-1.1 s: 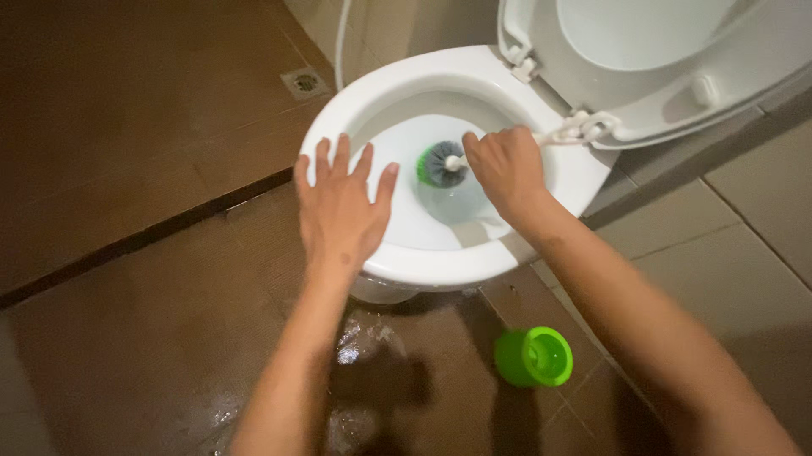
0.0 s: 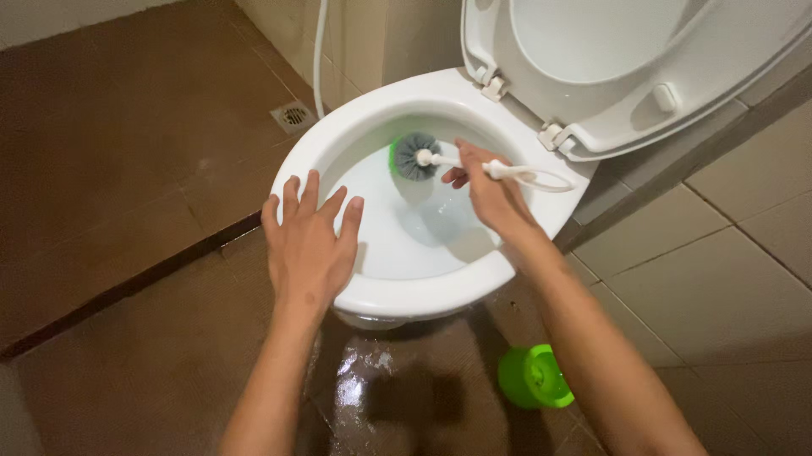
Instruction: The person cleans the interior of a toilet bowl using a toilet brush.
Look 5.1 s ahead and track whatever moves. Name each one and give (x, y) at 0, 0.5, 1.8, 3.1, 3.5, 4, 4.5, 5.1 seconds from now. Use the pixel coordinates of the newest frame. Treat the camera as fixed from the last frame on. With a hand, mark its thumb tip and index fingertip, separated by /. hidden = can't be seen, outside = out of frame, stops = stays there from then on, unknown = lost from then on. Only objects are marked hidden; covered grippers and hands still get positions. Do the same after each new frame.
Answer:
white toilet brush with grey and green bristles: (475, 166) (484, 169) (468, 183) (482, 147) (477, 152) (457, 159) (461, 146) (452, 149)
left hand: (357, 203)/(342, 192) (358, 204)/(343, 193) (358, 205)/(339, 190) (359, 204)/(340, 188) (363, 204)/(343, 189) (365, 205)/(343, 188) (363, 208)/(342, 191) (423, 187)/(407, 145)
right hand: (467, 152)/(453, 144) (459, 153)/(455, 169) (437, 172)/(433, 190) (471, 137)/(476, 157) (456, 149)/(463, 163) (436, 163)/(445, 173) (443, 147)/(444, 157) (437, 150)/(444, 154)

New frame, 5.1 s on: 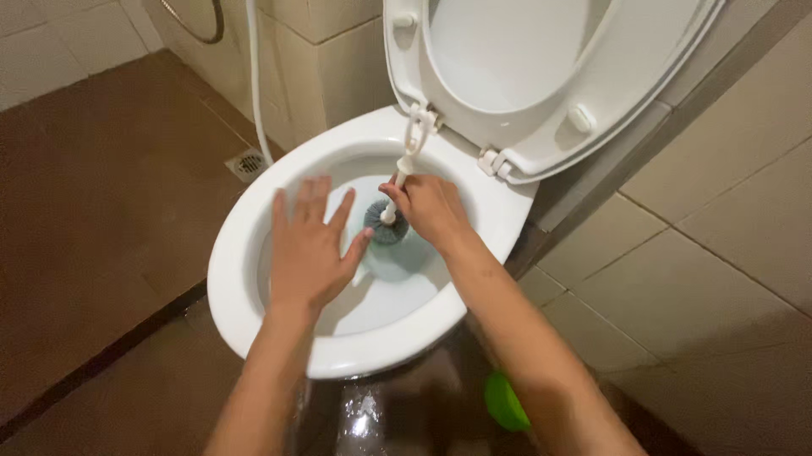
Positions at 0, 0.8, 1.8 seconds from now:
left hand: (370, 231)/(350, 189) (337, 223)/(310, 184) (318, 235)/(264, 183)
right hand: (384, 188)/(393, 190) (386, 190)/(394, 198) (398, 176)/(408, 180)

